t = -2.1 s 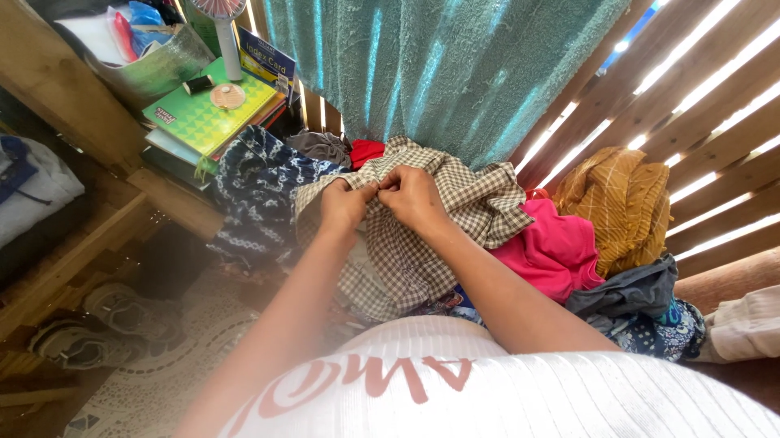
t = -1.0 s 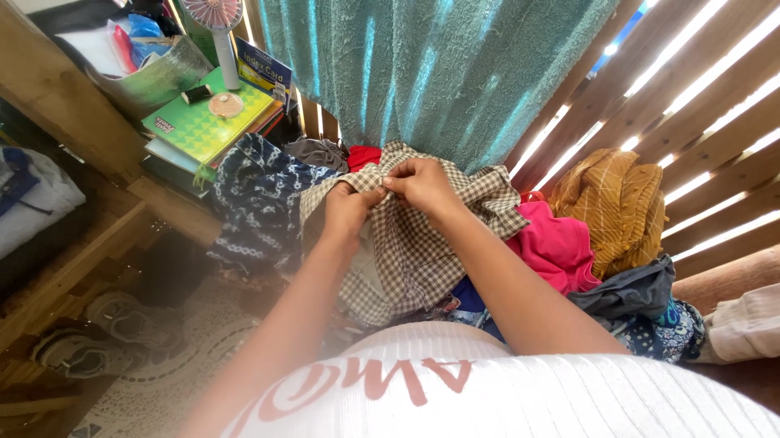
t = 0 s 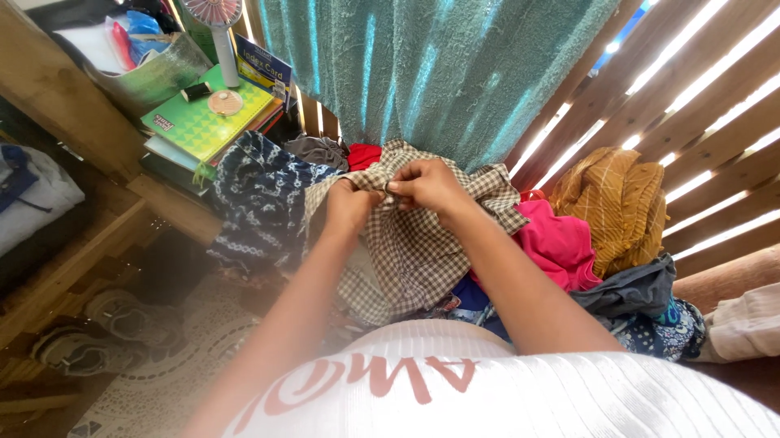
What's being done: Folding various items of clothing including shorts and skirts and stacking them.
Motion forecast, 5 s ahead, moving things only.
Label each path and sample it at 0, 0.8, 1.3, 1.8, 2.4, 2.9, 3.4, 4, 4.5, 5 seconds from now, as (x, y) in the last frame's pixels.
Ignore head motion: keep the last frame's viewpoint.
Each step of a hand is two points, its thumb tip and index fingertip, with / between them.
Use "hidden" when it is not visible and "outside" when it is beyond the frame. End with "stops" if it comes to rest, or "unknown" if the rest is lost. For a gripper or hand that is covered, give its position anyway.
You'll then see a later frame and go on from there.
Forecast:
brown and white checkered shorts: (408, 240) (405, 240) (408, 238) (408, 239) (408, 238) (407, 236) (394, 227) (360, 177) (285, 101) (260, 234)
left hand: (381, 196)/(380, 186) (380, 186)/(377, 174) (383, 182)/(378, 181) (382, 183)/(381, 181) (382, 174)/(378, 173) (380, 176)/(371, 167) (365, 167)/(356, 158) (245, 124)/(235, 111) outside (158, 81)/(152, 75)
right hand: (392, 185)/(394, 184) (394, 172)/(393, 173) (390, 173)/(390, 168) (392, 181)/(392, 172) (390, 181)/(396, 174) (395, 172)/(395, 173) (386, 224)/(392, 165) (459, 159)/(458, 138) (440, 57)/(410, 36) (409, 164)/(415, 162)

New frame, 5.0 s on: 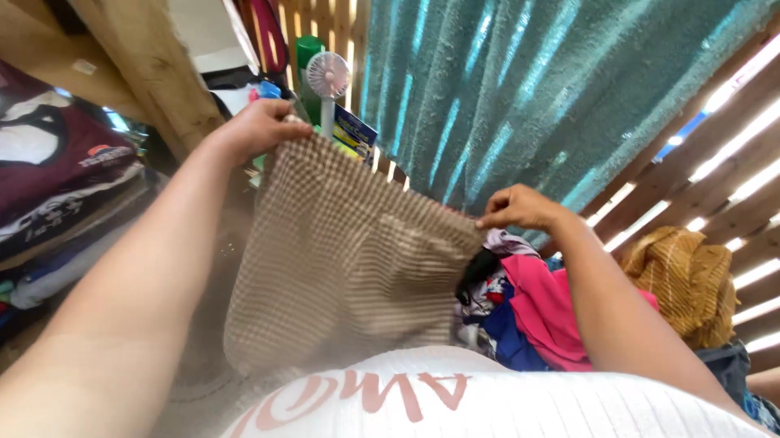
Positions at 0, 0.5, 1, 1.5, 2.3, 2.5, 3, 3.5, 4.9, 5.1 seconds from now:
brown and white checkered shorts: (347, 262) (365, 258) (334, 228) (390, 232) (408, 116) (394, 173) (378, 222) (363, 232) outside outside
left hand: (306, 131)/(301, 127) (379, 151)/(373, 148) (248, 92)/(239, 97) (377, 92)/(389, 99) (367, 85)/(373, 62) (334, 183)/(345, 173) (328, 247)/(335, 247) (329, 251)/(317, 252) outside outside
right hand: (484, 222)/(489, 221) (406, 208)/(399, 162) (444, 172)/(438, 172) (400, 132)/(411, 115) (501, 75)/(504, 57) (473, 188)/(461, 170) (426, 216)/(413, 217) (407, 245)/(414, 249) (71, 380)/(80, 376) outside

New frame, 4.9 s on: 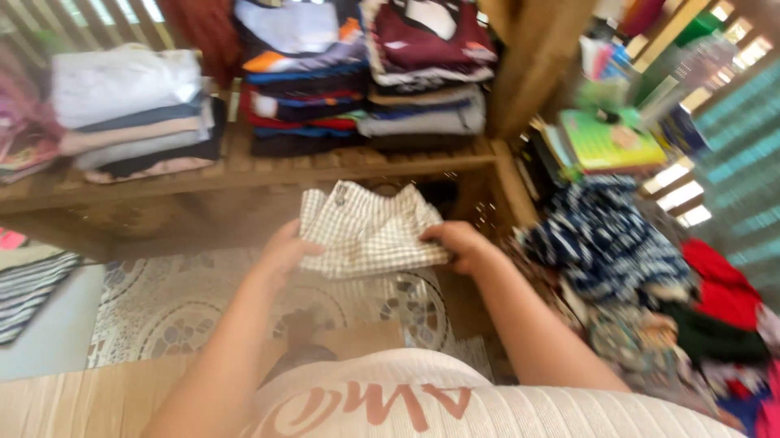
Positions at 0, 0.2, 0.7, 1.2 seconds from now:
brown and white checkered shorts: (368, 231) (280, 213) (7, 30) (70, 105)
left hand: (318, 248)/(315, 220) (226, 233)/(215, 206) outside (82, 97)/(64, 74)
right hand: (422, 232)/(421, 232) (338, 210)/(341, 213) (118, 51)/outside (77, 88)/(80, 70)

